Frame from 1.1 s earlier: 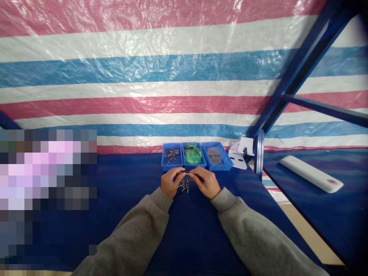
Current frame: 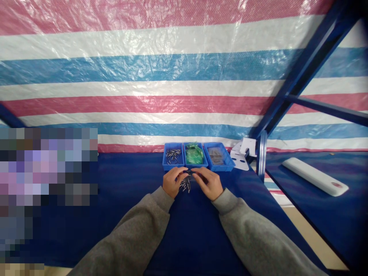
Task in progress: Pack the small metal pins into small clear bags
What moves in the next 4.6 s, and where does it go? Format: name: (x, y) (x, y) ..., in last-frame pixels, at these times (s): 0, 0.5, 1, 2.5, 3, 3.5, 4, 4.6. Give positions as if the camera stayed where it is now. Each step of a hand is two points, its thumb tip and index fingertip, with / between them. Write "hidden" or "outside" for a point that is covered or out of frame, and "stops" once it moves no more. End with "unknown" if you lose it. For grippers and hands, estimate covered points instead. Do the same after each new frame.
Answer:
left hand: (186, 174)/(188, 170) (186, 175)/(189, 174) (168, 152)/(172, 147) (179, 171)/(184, 173) (180, 171)/(185, 173) (188, 174)/(190, 173) stops
right hand: (195, 176)/(191, 172) (196, 174)/(194, 178) (195, 173)/(194, 177) (188, 190)/(197, 190) (197, 186)/(198, 186) (194, 174)/(193, 175) (195, 173)/(193, 174) (198, 170)/(195, 176)

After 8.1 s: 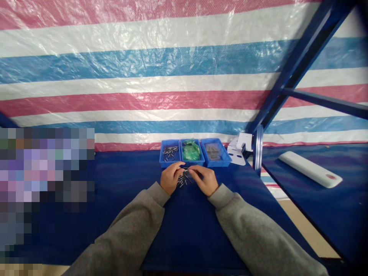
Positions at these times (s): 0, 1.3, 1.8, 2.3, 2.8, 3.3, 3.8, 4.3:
left hand: (183, 170)/(186, 165) (172, 161)/(177, 157) (179, 169)/(185, 171) (185, 171)/(187, 169) (185, 171)/(185, 170) (183, 170)/(186, 165) (183, 169)/(184, 165) (175, 156)/(177, 154)

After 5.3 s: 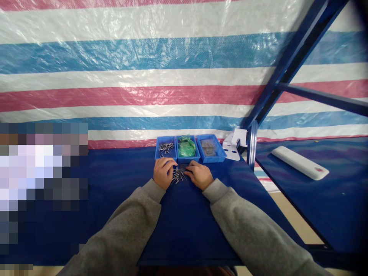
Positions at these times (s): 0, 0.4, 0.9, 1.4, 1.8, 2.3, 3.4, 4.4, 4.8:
left hand: (172, 165)/(177, 166) (173, 166)/(178, 167) (176, 166)/(181, 161) (181, 169)/(181, 168) (181, 167)/(181, 165) (181, 167)/(180, 167) (180, 166)/(175, 160) (170, 161)/(173, 162) (177, 168)/(177, 165)
right hand: (185, 172)/(185, 170) (187, 169)/(187, 171) (188, 168)/(188, 169) (188, 166)/(187, 168) (190, 165)/(187, 166) (189, 165)/(187, 166) (190, 167)/(184, 160) (185, 171)/(184, 167) (180, 183)/(181, 170)

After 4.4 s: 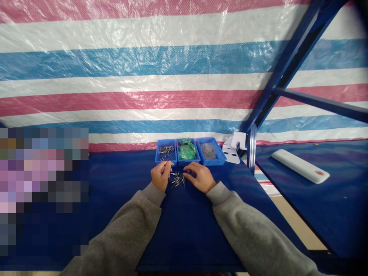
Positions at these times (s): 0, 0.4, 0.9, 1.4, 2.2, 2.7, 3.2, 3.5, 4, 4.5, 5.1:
pile of small metal pins: (178, 179) (179, 179) (181, 179) (185, 176) (186, 175) (183, 177) stops
left hand: (170, 164)/(173, 165) (178, 172)/(177, 168) (179, 187)/(184, 176) (180, 178)/(189, 174) (185, 177)/(187, 170) (183, 168)/(185, 168) (182, 170)/(184, 171) (180, 169)/(180, 171) (179, 169)/(180, 168) (182, 169)/(180, 165) (180, 169)/(180, 171)
right hand: (185, 174)/(185, 170) (181, 186)/(181, 173) (185, 179)/(184, 174) (190, 175)/(189, 172) (190, 166)/(191, 167) (188, 168)/(187, 166) (189, 167)/(189, 175) (188, 170)/(187, 171) (190, 167)/(188, 172) (186, 172)/(184, 171) (188, 169)/(187, 171)

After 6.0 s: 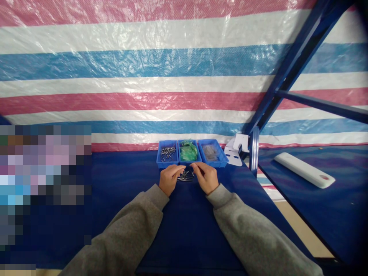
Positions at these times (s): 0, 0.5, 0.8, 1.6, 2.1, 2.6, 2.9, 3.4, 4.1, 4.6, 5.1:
left hand: (182, 170)/(187, 168) (184, 171)/(185, 167) (183, 170)/(184, 172) (184, 170)/(185, 170) (184, 171)/(182, 169) (182, 170)/(183, 171) (183, 171)/(184, 170) (181, 169)/(185, 166) (182, 170)/(181, 176) (172, 160)/(176, 155) (178, 168)/(182, 168)
right hand: (194, 167)/(190, 167) (190, 170)/(187, 171) (191, 169)/(189, 172) (192, 168)/(191, 174) (188, 173)/(186, 172) (190, 170)/(189, 173) (189, 171)/(188, 175) (194, 168)/(190, 167) (191, 169)/(190, 177) (192, 169)/(194, 173) (194, 175)/(196, 176)

